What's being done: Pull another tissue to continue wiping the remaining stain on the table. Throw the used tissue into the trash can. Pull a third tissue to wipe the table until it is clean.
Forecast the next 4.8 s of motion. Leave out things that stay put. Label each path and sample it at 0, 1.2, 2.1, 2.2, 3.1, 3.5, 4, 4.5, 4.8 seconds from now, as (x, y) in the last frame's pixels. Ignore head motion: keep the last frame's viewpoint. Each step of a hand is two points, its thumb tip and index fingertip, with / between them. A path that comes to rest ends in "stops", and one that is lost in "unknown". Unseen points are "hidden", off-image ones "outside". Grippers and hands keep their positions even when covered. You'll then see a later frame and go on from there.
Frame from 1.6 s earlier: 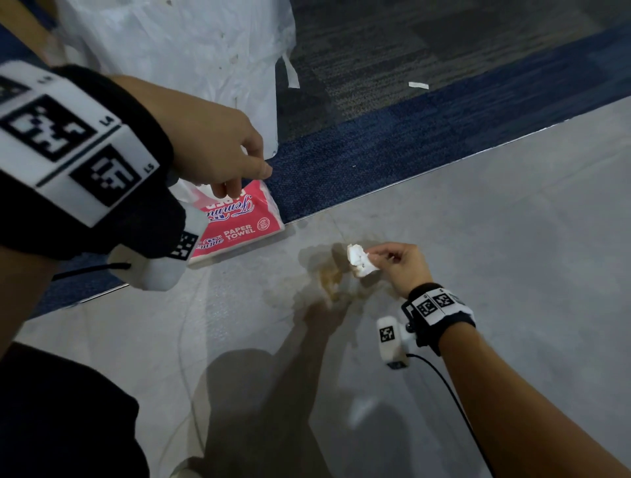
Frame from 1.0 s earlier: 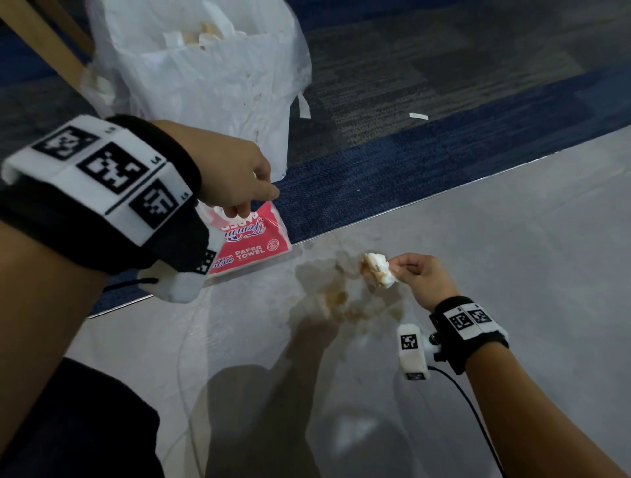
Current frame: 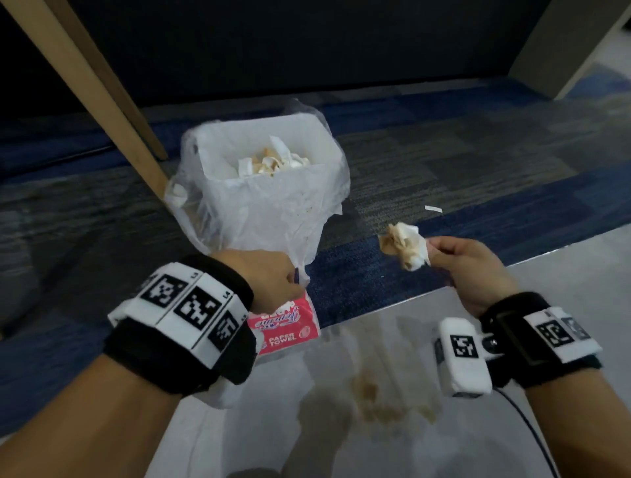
crumpled white tissue: (405, 245) (274, 155) stops
crumpled white tissue: hidden (248, 293) (263, 216) (265, 229) (423, 223) (488, 289) (443, 285) (415, 284) (429, 300)
left hand: (305, 283)/(281, 297) (247, 255)/(243, 268) (224, 205)/(245, 206) (230, 217)/(245, 223) (422, 229)/(429, 164) (468, 305)/(488, 298) (425, 272)/(425, 251) (414, 267)/(409, 284) (429, 295)/(418, 308)
right hand: (423, 246)/(412, 248) (259, 308)/(278, 287) (263, 331)/(277, 308) (269, 317)/(276, 312) (395, 285)/(381, 275) (476, 265)/(448, 261) (428, 307)/(439, 264) (413, 319)/(421, 266) (420, 303)/(425, 288)

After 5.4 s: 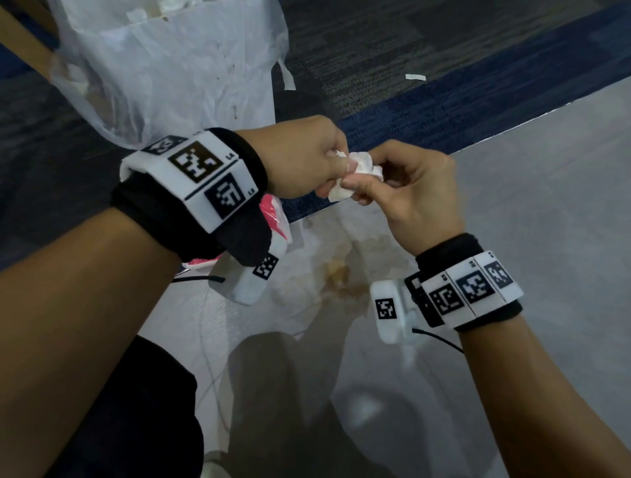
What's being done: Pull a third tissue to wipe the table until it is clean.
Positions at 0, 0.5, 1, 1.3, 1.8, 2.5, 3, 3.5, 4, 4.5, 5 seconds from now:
crumpled white tissue: (358, 172) (396, 242) (380, 236) (353, 240) (309, 262) (329, 280) (349, 261) (335, 285) (326, 296) (385, 274) (393, 270)
left hand: (358, 157)/(344, 181) (315, 151)/(306, 153) (289, 160)/(283, 162) (287, 150)/(281, 155) (302, 144)/(295, 151) (313, 155)/(304, 163) (309, 159)/(301, 167) (315, 163)/(306, 170) (320, 169)/(313, 175) (314, 174)/(304, 180) (317, 176)/(307, 181)
right hand: (342, 172)/(354, 173) (399, 241)/(402, 243) (389, 237)/(389, 238) (358, 241)/(357, 243) (317, 273)/(311, 264) (338, 285)/(336, 285) (351, 260)/(352, 262) (341, 290)/(342, 290) (346, 321)/(340, 310) (393, 276)/(392, 274) (397, 271)/(401, 273)

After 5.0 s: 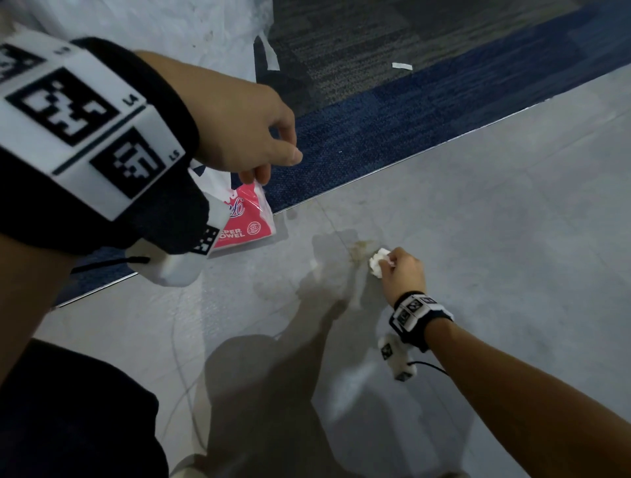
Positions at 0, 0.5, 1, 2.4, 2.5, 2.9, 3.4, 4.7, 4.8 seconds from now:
crumpled white tissue: (380, 262) (374, 247) (363, 246) (375, 256) (360, 259) (354, 273) (374, 269) (343, 288) (343, 288)
left hand: (306, 156)/(294, 163) (315, 146)/(303, 155) (307, 154)/(293, 162) (312, 157)/(298, 165) (314, 157)/(300, 165) (323, 155)/(309, 163) (320, 156)/(307, 164) (315, 155)/(301, 163) (314, 155)/(301, 163)
right hand: (384, 262)/(388, 265) (382, 245)/(386, 244) (366, 252)/(372, 244) (375, 257)/(381, 256) (361, 259)/(367, 258) (360, 275)/(362, 271) (375, 269)/(381, 267) (352, 298)/(349, 292) (352, 294)/(350, 288)

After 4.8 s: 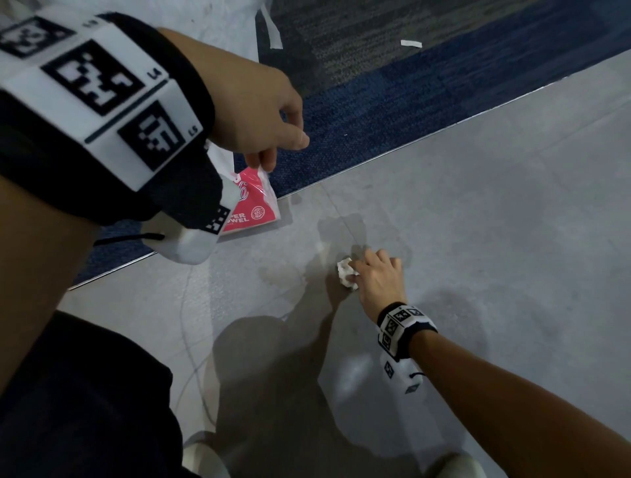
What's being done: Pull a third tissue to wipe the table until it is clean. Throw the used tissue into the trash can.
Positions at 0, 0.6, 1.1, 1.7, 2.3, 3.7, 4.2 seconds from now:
crumpled white tissue: (347, 273) (378, 235) (358, 265) (350, 282) (385, 261) (379, 209) (372, 146)
left hand: (317, 134)/(303, 143) (317, 127)/(303, 136) (314, 126)/(300, 136) (302, 127)/(288, 138) (308, 125)/(294, 138) (295, 124)/(283, 134) (274, 112)/(258, 128)
right hand: (356, 279)/(354, 273) (382, 234)/(385, 230) (362, 266)/(364, 263) (360, 295)/(352, 287) (390, 269)/(389, 263) (379, 213)/(386, 210) (366, 142)/(377, 147)

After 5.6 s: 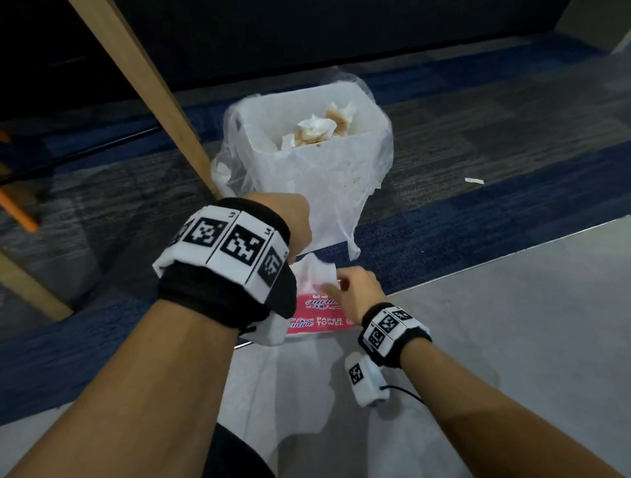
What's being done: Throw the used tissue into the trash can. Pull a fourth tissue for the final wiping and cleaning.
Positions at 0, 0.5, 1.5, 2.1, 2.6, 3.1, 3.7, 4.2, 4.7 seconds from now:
crumpled white tissue: (311, 271) (339, 202) (437, 215) (538, 234) (500, 261) (471, 275) (413, 335) (327, 359) (358, 321)
pink paper towel pack: (320, 309) (320, 309) (320, 309) (320, 309) (320, 309) (320, 309) (344, 300) (307, 294) (292, 296)
left hand: (294, 243)/(293, 247) (317, 183)/(331, 194) (455, 214)/(439, 184) (521, 214)/(502, 231) (511, 272)/(489, 272) (471, 267)/(473, 278) (378, 329)/(375, 312) (302, 307)/(293, 301) (301, 302)/(297, 282)
right hand: (317, 285)/(332, 292) (352, 217)/(352, 192) (455, 178)/(440, 172) (590, 205)/(551, 205) (507, 261)/(495, 261) (483, 273)/(470, 245) (437, 348)/(419, 329) (342, 377)/(335, 366) (371, 336)/(363, 331)

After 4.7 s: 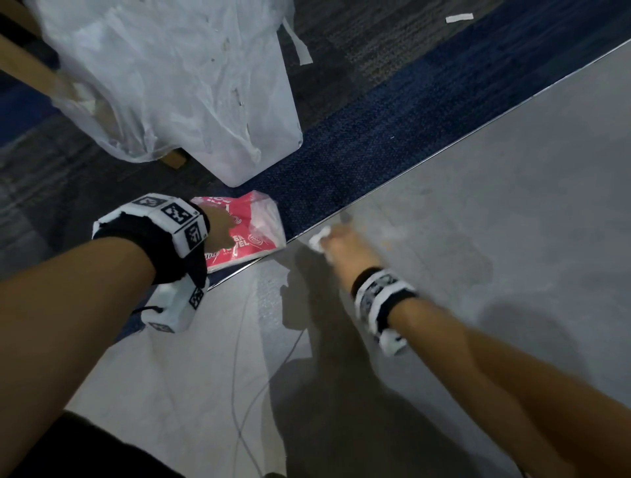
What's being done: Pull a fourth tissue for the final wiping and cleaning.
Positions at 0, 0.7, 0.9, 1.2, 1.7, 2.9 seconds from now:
crumpled white tissue: (319, 239) (294, 311) (354, 230) (301, 295) (308, 320) (345, 348)
pink paper towel pack: (236, 230) (230, 232) (228, 235) (224, 233) stops
left hand: (233, 235)/(232, 214) (253, 231)/(256, 218) (236, 235)/(242, 228) (199, 249)/(211, 243) (176, 249)/(182, 252) (179, 271)/(178, 285)
right hand: (333, 253)/(326, 249) (309, 324)/(301, 314) (366, 242)/(355, 233) (315, 304)/(304, 301) (321, 326)/(310, 321) (352, 360)/(340, 351)

